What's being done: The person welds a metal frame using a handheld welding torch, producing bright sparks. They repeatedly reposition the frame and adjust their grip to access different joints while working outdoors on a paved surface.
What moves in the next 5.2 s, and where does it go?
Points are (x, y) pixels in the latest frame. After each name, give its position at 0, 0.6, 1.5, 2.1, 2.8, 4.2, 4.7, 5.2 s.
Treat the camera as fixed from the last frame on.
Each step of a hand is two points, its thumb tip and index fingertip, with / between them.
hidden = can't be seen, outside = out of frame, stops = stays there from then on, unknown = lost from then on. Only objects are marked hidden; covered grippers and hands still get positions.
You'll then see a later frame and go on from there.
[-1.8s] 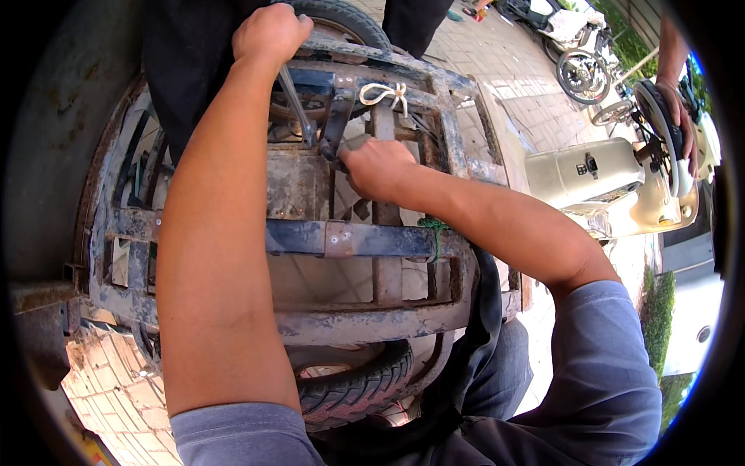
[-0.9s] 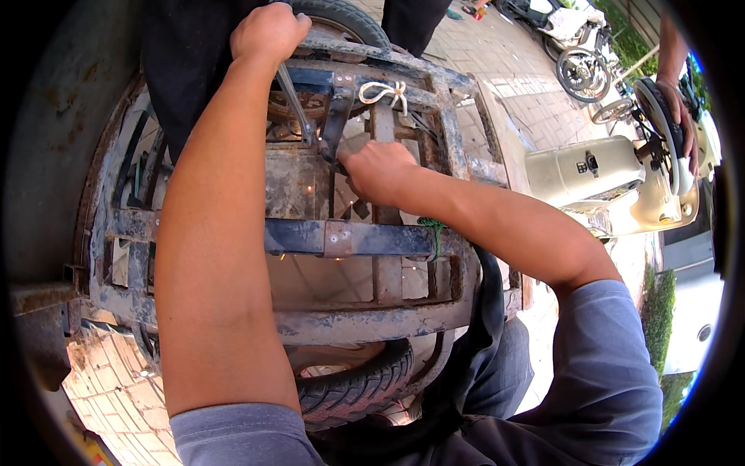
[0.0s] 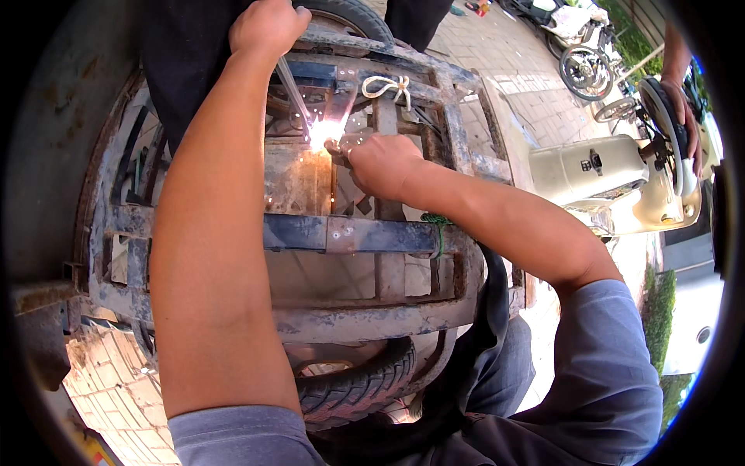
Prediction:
black welding torch with sleeved cable: (343, 157) (346, 157) (347, 162) (346, 155) (347, 153) (360, 141) stops
right hand: (365, 169)/(366, 170) (363, 167)/(365, 167) (367, 174)/(367, 174) (364, 165)/(366, 165) (364, 164)/(366, 162) (361, 155)/(363, 146) stops

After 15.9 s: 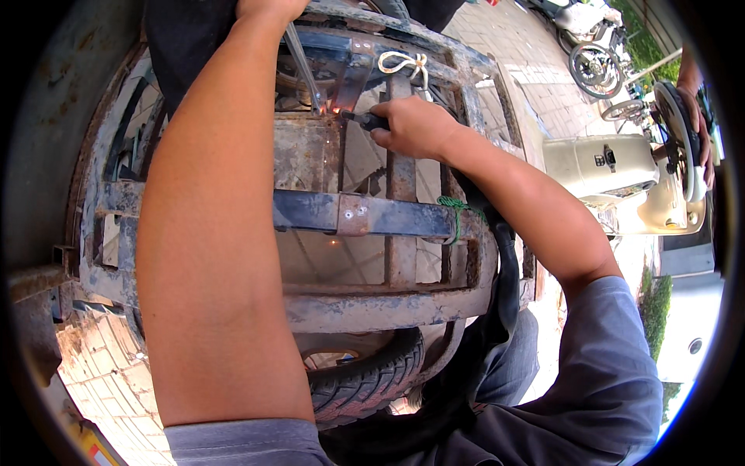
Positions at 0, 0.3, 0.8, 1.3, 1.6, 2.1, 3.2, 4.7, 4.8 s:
black welding torch with sleeved cable: (375, 121) (367, 122) (367, 122) (370, 116) (370, 119) (365, 120) (483, 119) (535, 157) (535, 157)
large adjustable wrench: (300, 58) (298, 58) (294, 58) (289, 54) (294, 55) (291, 56) stops
right hand: (375, 134)/(375, 120) (373, 137)/(377, 127) (373, 135)/(373, 121) (377, 132)/(381, 121) (375, 133)/(377, 123) (372, 134)/(374, 121) (486, 132)/(483, 117) (565, 212)/(566, 199) (565, 216)/(567, 203)

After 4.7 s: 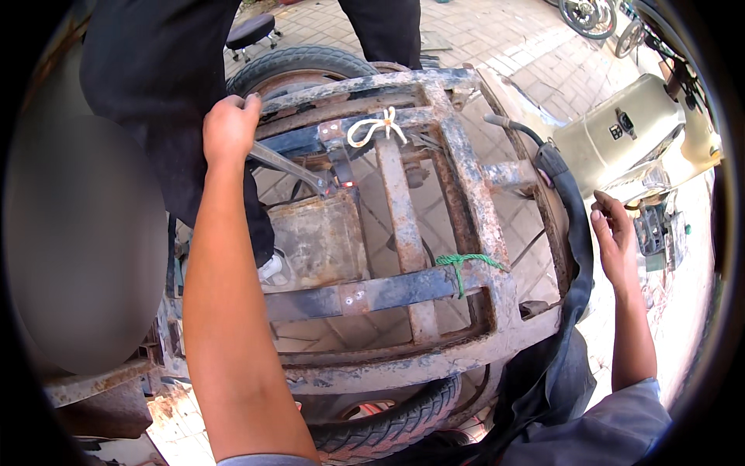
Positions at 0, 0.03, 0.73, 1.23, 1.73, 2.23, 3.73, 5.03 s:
large adjustable wrench: (279, 162) (279, 162) (276, 165) (286, 174) (287, 214) (259, 199) (644, 309) (562, 315)
left hand: (253, 94)/(245, 113) (253, 95)/(245, 113) (255, 103)/(245, 118) (270, 123)/(257, 135) (284, 215)/(273, 235) (233, 200)/(225, 227) (452, 460)/(440, 428) (303, 464)/(297, 439)
right hand: (596, 213)/(596, 195) (597, 217)/(598, 199) (606, 255)/(608, 240) (598, 257)/(602, 239) (588, 254)/(594, 236) (586, 255)/(592, 236) (624, 322)/(618, 327) (572, 314)/(574, 309)

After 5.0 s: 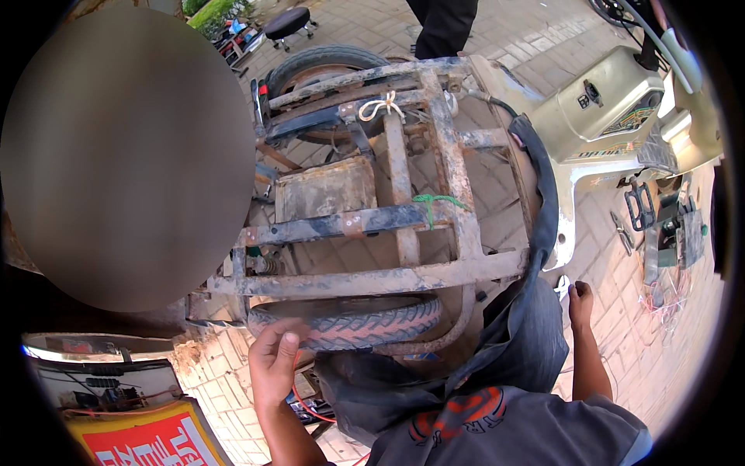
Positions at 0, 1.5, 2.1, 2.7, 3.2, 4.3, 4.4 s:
left hand: (293, 332)/(297, 321) (344, 372)/(343, 348) (355, 372)/(349, 348) (355, 372)/(347, 350) (353, 367)/(348, 345) (345, 379)/(340, 352) (341, 381)/(334, 354)
right hand: (573, 287)/(577, 284) (566, 193)/(567, 182) (570, 194)/(570, 184) (570, 195)/(571, 183) (563, 199)/(566, 190) (535, 150)/(546, 148) (534, 155)/(537, 155)

